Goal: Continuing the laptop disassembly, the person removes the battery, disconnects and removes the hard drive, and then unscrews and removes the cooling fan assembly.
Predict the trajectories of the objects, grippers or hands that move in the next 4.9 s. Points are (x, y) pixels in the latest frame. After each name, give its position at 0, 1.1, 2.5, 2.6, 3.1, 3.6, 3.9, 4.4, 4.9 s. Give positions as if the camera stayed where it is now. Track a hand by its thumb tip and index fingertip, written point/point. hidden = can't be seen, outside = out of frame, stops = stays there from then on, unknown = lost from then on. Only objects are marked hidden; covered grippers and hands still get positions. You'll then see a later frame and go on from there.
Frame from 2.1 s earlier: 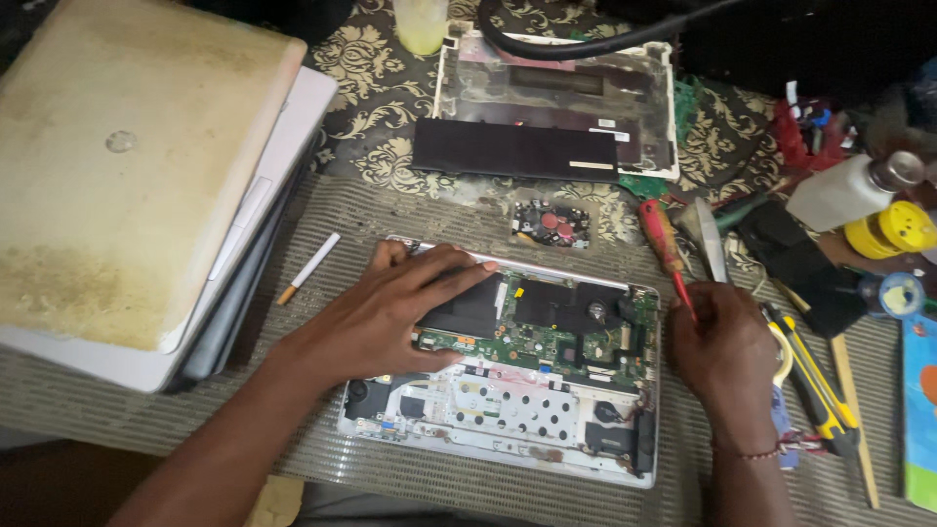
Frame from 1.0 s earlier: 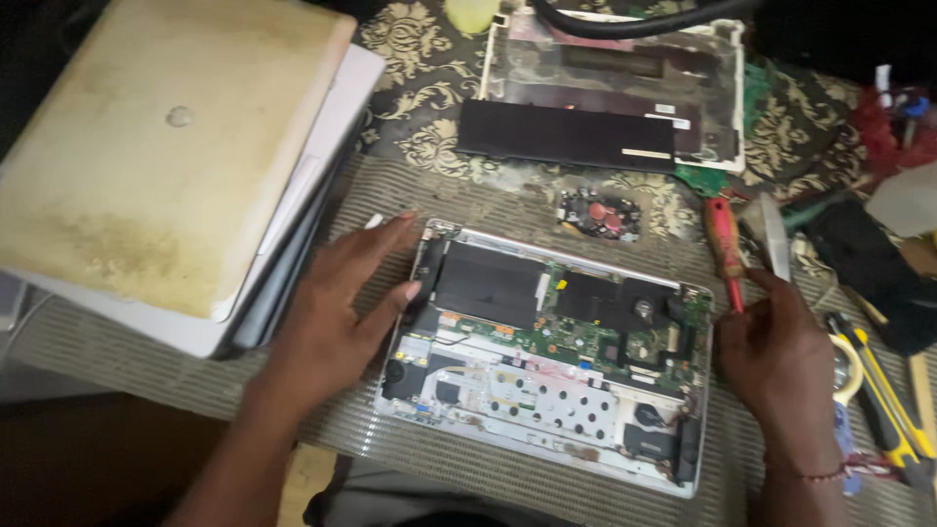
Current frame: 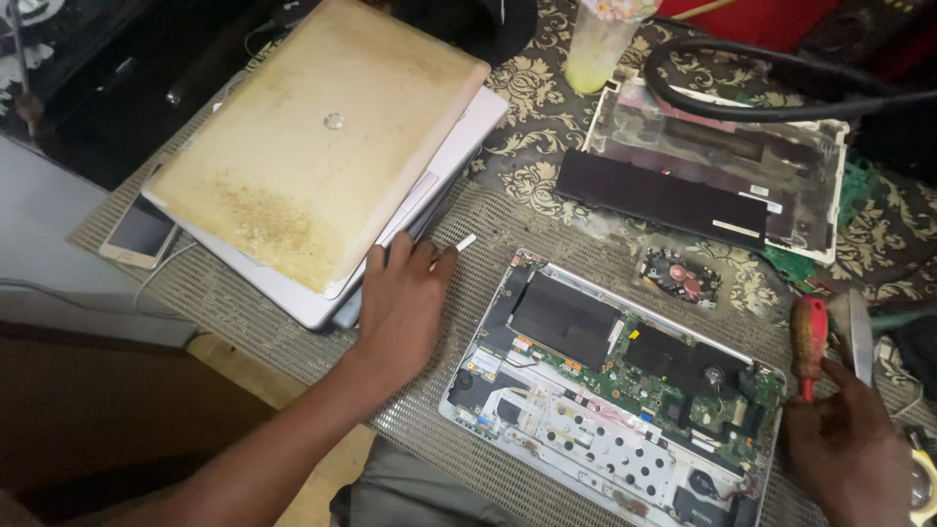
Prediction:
red-handled screwdriver: (808, 356) (808, 356) (808, 356) (808, 356) (814, 360) outside outside (934, 404) outside
white cigarette: (455, 249) (471, 243) hidden hidden hidden (434, 220) stops
left hand: (423, 294)/(446, 259) (451, 253)/(460, 241) (513, 296)/(525, 257) (513, 293)/(528, 252) (503, 283)/(523, 257) (532, 306)/(542, 275) (540, 313)/(550, 277) (543, 313)/(554, 279) (545, 307)/(558, 267)
right hand: (800, 405)/(826, 363) (800, 405)/(826, 361) (799, 403)/(824, 362) (795, 397)/(823, 365) (815, 392)/(831, 367) (926, 410)/outside outside outside/(931, 383) outside

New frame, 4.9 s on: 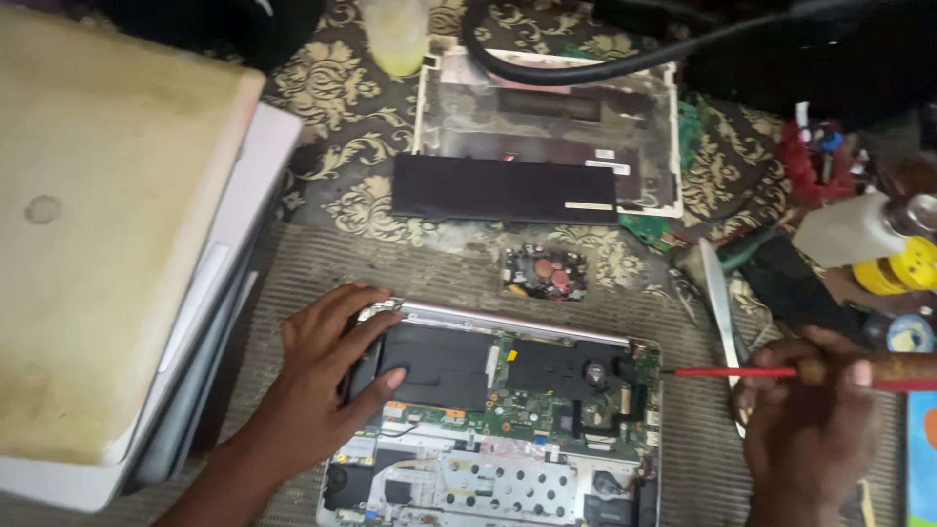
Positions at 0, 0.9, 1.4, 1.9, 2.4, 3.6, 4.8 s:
red-handled screwdriver: (808, 372) (793, 356) (833, 379) (786, 502) (714, 511) (713, 500) (714, 509)
left hand: (398, 375)/(401, 323) (395, 365)/(393, 291) (391, 367)/(388, 303) (395, 403)/(393, 307) outside/(350, 444) outside/(346, 461) outside/(345, 463)
right hand: (858, 371)/(810, 335) (825, 359)/(799, 338) (877, 382)/(836, 349) (728, 514)/(756, 526) outside/(696, 520) outside/(664, 485) outside

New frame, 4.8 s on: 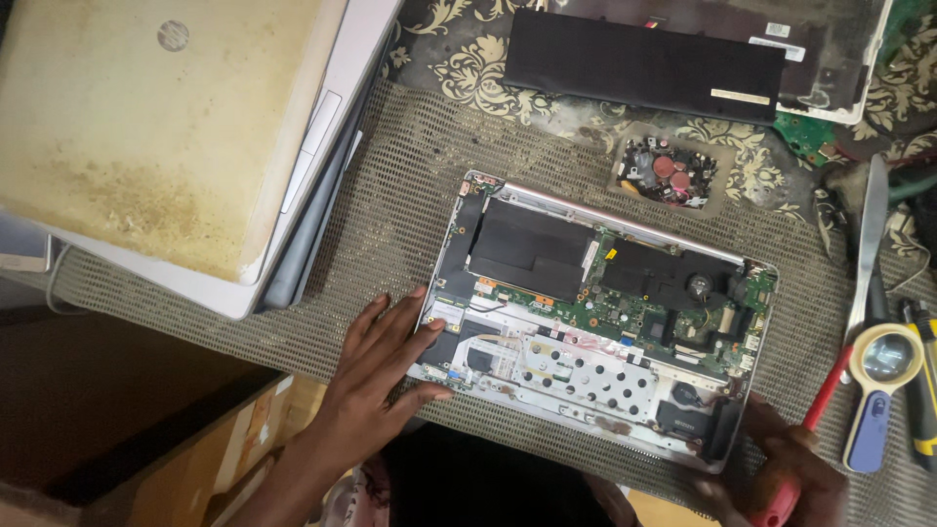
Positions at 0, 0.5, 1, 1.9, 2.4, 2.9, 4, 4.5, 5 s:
red-handled screwdriver: (805, 432) (887, 428) (880, 434) (829, 420) (827, 418) (832, 419) outside outside outside
left hand: (453, 390)/(438, 323) (463, 397)/(447, 319) (503, 389)/(489, 308) (533, 320)/(587, 210) (542, 322)/(580, 213) (548, 323)/(604, 220) (513, 316)/(527, 213) (480, 316)/(477, 235) (480, 314)/(477, 236)
right hand: (701, 485)/(771, 447) (826, 487)/(812, 444) (846, 503)/(886, 439) (797, 460)/(831, 421) (790, 452)/(829, 418) (801, 453)/(832, 427) outside outside outside

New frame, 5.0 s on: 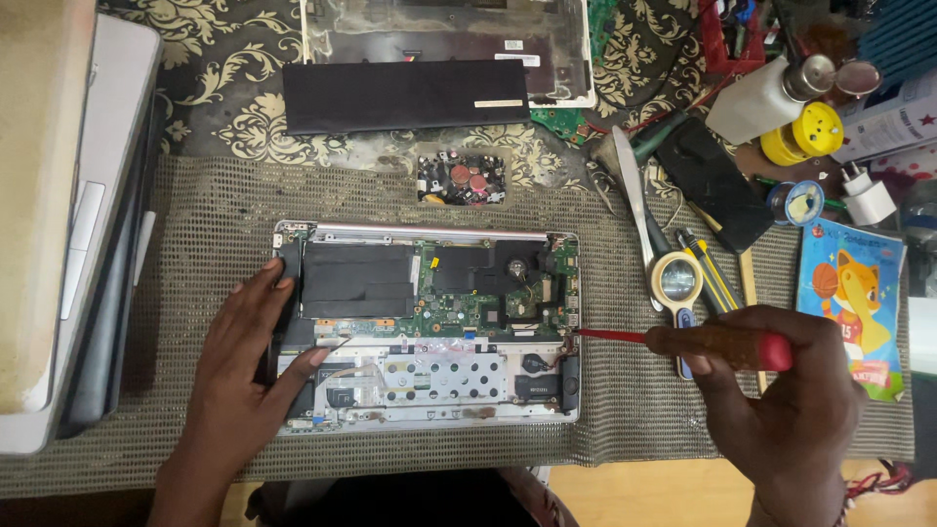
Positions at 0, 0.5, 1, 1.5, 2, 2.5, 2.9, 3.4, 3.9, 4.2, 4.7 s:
red-handled screwdriver: (685, 343) (678, 339) (642, 350) (654, 341) (655, 339) (651, 341) (657, 347) (657, 346) (646, 344) (665, 343) (669, 348)
left hand: (317, 355)/(288, 282) (318, 354)/(288, 281) (318, 354)/(288, 283) (318, 355)/(288, 282) (317, 355)/(287, 282) (315, 355)/(287, 281) (314, 353)/(287, 283) (316, 354)/(288, 283) (313, 353)/(290, 283) (314, 352)/(288, 283) (506, 382)/(520, 352)
right hand: (696, 342)/(747, 327) (687, 344)/(741, 324) (648, 377)/(636, 351) (674, 359)/(640, 334) (681, 361)/(697, 301) (663, 353)/(675, 310) (677, 363)/(649, 322) (665, 349)/(677, 326) (686, 372)/(649, 327) (680, 358)/(656, 320) (664, 352)/(681, 319)

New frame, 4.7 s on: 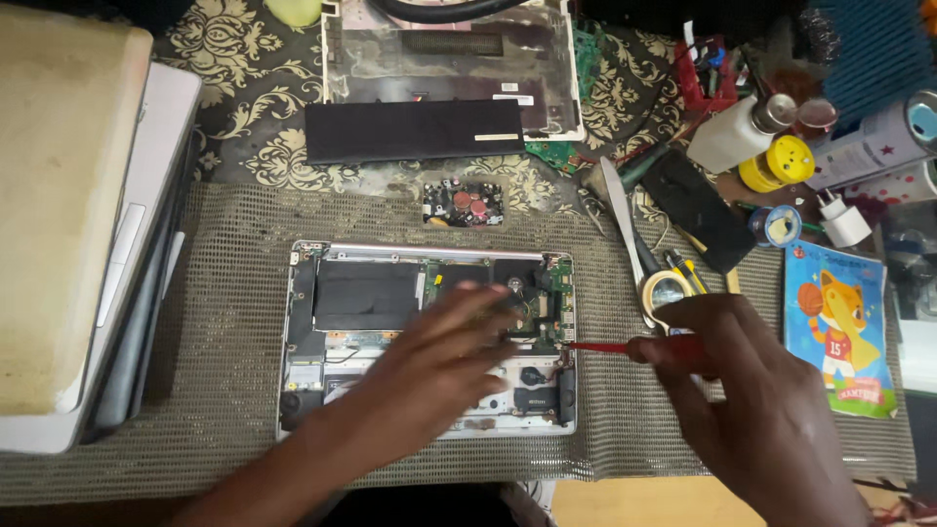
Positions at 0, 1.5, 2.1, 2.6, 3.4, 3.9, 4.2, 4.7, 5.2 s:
red-handled screwdriver: (654, 351) (652, 364) (655, 357) (652, 357) (695, 348) (698, 254) (671, 256) (663, 259) (661, 263)
left hand: (506, 389)/(519, 361) (545, 342)/(572, 346) (544, 341)/(577, 346) (548, 342)/(572, 346) (558, 350)/(565, 349) (551, 362)/(568, 344) (553, 370)/(582, 337) (547, 386)/(583, 326) (556, 355)/(565, 348)
right hand: (650, 355)/(664, 324) (643, 371)/(663, 332) (638, 374)/(654, 326) (665, 363)/(661, 305) (715, 346)/(747, 291) (746, 280)/(765, 280) (711, 275)/(732, 271) (705, 272)/(726, 273) (706, 274)/(725, 275)

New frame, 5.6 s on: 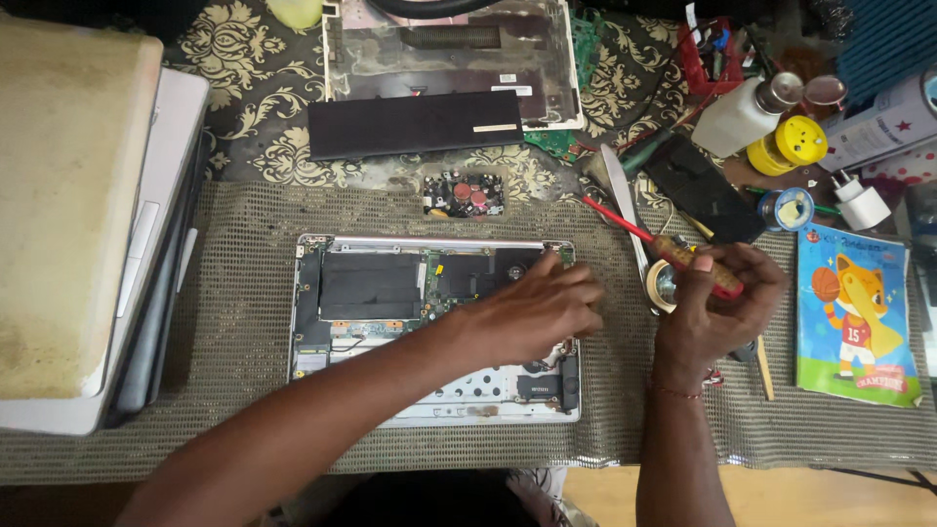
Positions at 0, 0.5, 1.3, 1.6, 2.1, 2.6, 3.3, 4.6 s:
red-handled screwdriver: (662, 247) (657, 246) (702, 339) (678, 339) (666, 337) (660, 338) (659, 341) (648, 362)
left hand: (548, 316)/(587, 336) (551, 340)/(573, 337) (546, 337)/(566, 340) (549, 343)/(571, 337) (549, 343)/(567, 339) (551, 344)/(568, 338) (550, 346)/(572, 339) (567, 346)/(561, 338)
right hand: (709, 256)/(734, 257) (704, 254)/(729, 253) (755, 320)/(780, 317) (717, 322)/(742, 313) (692, 323)/(720, 316) (685, 325)/(710, 319) (679, 326)/(708, 327) (633, 383)/(644, 332)

